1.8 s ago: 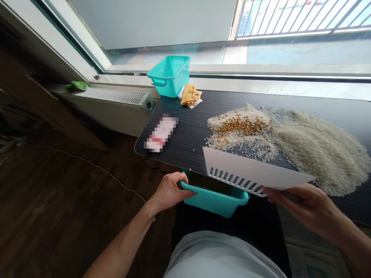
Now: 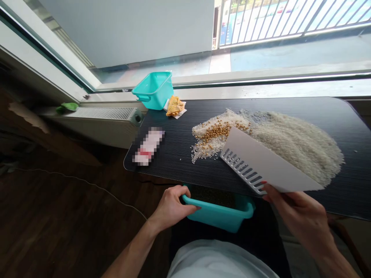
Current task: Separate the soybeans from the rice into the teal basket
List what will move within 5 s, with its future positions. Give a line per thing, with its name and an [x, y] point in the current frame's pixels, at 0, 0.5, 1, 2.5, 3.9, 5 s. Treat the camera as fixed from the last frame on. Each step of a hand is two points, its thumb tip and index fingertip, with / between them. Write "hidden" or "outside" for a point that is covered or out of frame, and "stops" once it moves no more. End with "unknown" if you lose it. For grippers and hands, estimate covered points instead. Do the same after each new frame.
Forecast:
white slotted plastic divider: [259, 162] [306, 150] [277, 130] [270, 161] [287, 185] [275, 172]
teal basket with dark beans: [217, 208] [225, 211] [230, 216] [234, 214] [238, 217] [235, 215]
left hand: [193, 206]/[186, 203] [200, 209]/[192, 206] [203, 210]/[196, 207] [207, 209]/[200, 205] stops
right hand: [264, 186]/[262, 189] [304, 172]/[302, 175] [276, 146]/[274, 157] [280, 180]/[275, 183] [298, 207]/[290, 203] [284, 198]/[279, 198]

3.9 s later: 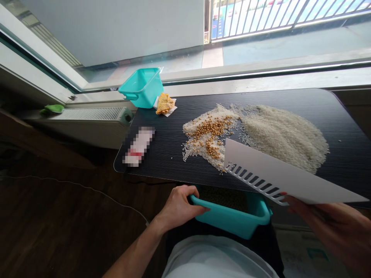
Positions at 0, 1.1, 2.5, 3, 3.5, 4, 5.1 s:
white slotted plastic divider: [275, 177] [263, 165] [293, 153] [266, 163] [263, 163] [261, 169] [249, 171]
teal basket with dark beans: [230, 212] [227, 210] [223, 208] [225, 208] [225, 207] [225, 208] [215, 204]
left hand: [203, 207]/[195, 205] [202, 206]/[192, 204] [198, 204]/[190, 203] [199, 205]/[191, 203] [199, 205]/[191, 203] [200, 205]/[191, 203] [192, 204]/[183, 203]
right hand: [285, 198]/[279, 195] [272, 190]/[268, 190] [291, 178]/[292, 179] [272, 185]/[270, 191] [270, 188]/[269, 192] [268, 195]/[267, 196] [257, 197]/[255, 201]

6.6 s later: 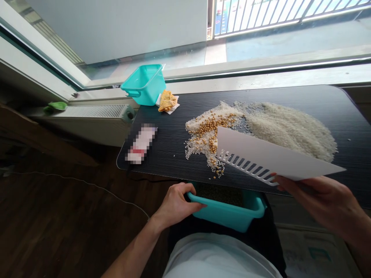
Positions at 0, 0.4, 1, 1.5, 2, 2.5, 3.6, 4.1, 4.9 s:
white slotted plastic divider: [267, 158] [267, 165] [265, 175] [267, 166] [261, 166] [253, 177] [275, 154] [290, 143] [261, 155]
right hand: [274, 179]/[273, 185] [279, 190]/[274, 186] [278, 200]/[273, 198] [278, 193]/[273, 190] [273, 190]/[271, 191] [268, 198]/[263, 196] [275, 178]/[274, 175] [285, 164]/[285, 166] [268, 180]/[265, 180]

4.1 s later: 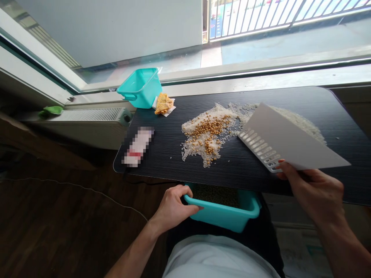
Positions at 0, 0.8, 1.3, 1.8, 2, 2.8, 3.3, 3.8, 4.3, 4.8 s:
white slotted plastic divider: [282, 143] [255, 155] [244, 156] [254, 164] [247, 156] [252, 166] [246, 166] [242, 169] [218, 166] [225, 167]
teal basket with dark beans: [221, 207] [223, 206] [221, 206] [222, 206] [221, 205] [219, 205] [218, 205] [218, 204] [215, 203] [207, 201]
left hand: [195, 206]/[188, 204] [197, 206]/[189, 204] [197, 206]/[190, 203] [196, 205]/[188, 204] [196, 205]/[188, 204] [194, 205]/[186, 203] [195, 205]/[186, 204] [194, 205]/[186, 203] [192, 204]/[183, 202] [185, 202]/[178, 202]
right hand: [278, 163]/[279, 165] [262, 179]/[260, 180] [255, 174]/[255, 179] [261, 183]/[262, 185] [258, 177]/[258, 179] [263, 188]/[264, 189] [255, 185]/[255, 187] [258, 192]/[253, 191] [229, 180]/[228, 187] [235, 186]/[236, 196]

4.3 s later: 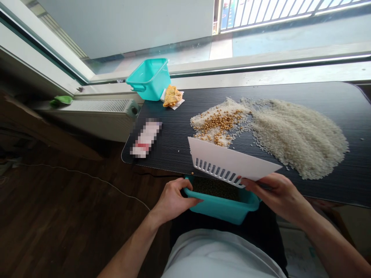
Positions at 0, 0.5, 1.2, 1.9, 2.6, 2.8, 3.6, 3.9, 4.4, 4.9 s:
white slotted plastic divider: [227, 162] [234, 163] [308, 147] [262, 136] [282, 170] [273, 185] [220, 164] [270, 143] [258, 143] [263, 152]
teal basket with dark beans: [221, 198] [213, 196] [228, 204] [235, 207] [214, 198] [231, 206] [178, 188] [209, 196] [224, 202] [224, 202]
left hand: [197, 198]/[189, 195] [191, 196]/[184, 195] [202, 200]/[195, 198] [206, 203]/[200, 199] [192, 195]/[182, 194] [200, 199]/[191, 197] [159, 192]/[152, 196] [183, 198]/[177, 197] [195, 201]/[189, 198] [198, 201]/[190, 198]
right hand: [239, 176]/[236, 183] [244, 182]/[245, 193] [302, 168]/[301, 170] [276, 154]/[273, 160] [290, 197]/[288, 193] [290, 205]/[282, 200] [230, 181]/[230, 183] [272, 168]/[273, 170] [267, 162]/[264, 166] [272, 171]/[272, 176]

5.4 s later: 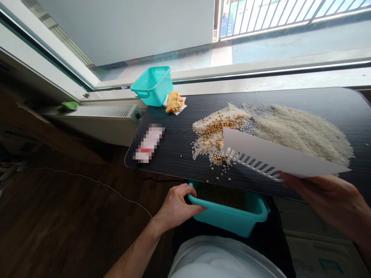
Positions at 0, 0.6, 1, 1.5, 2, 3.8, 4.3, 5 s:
white slotted plastic divider: [271, 158] [265, 162] [265, 164] [234, 155] [215, 165] [280, 156] [260, 156] [268, 160]
teal basket with dark beans: [228, 209] [224, 206] [223, 206] [216, 202] [209, 200] [227, 208] [230, 211] [220, 198]
left hand: [202, 206]/[192, 204] [199, 204]/[189, 202] [199, 204]/[189, 201] [194, 202]/[185, 200] [188, 201]/[178, 199] [200, 207]/[191, 204] [202, 210]/[195, 207] [200, 200]/[194, 200]
right hand: [279, 177]/[279, 181] [275, 182]/[275, 185] [277, 184]/[277, 185] [244, 169]/[246, 175] [228, 167]/[228, 171] [292, 180]/[289, 179] [270, 175]/[266, 177] [270, 185]/[267, 182]

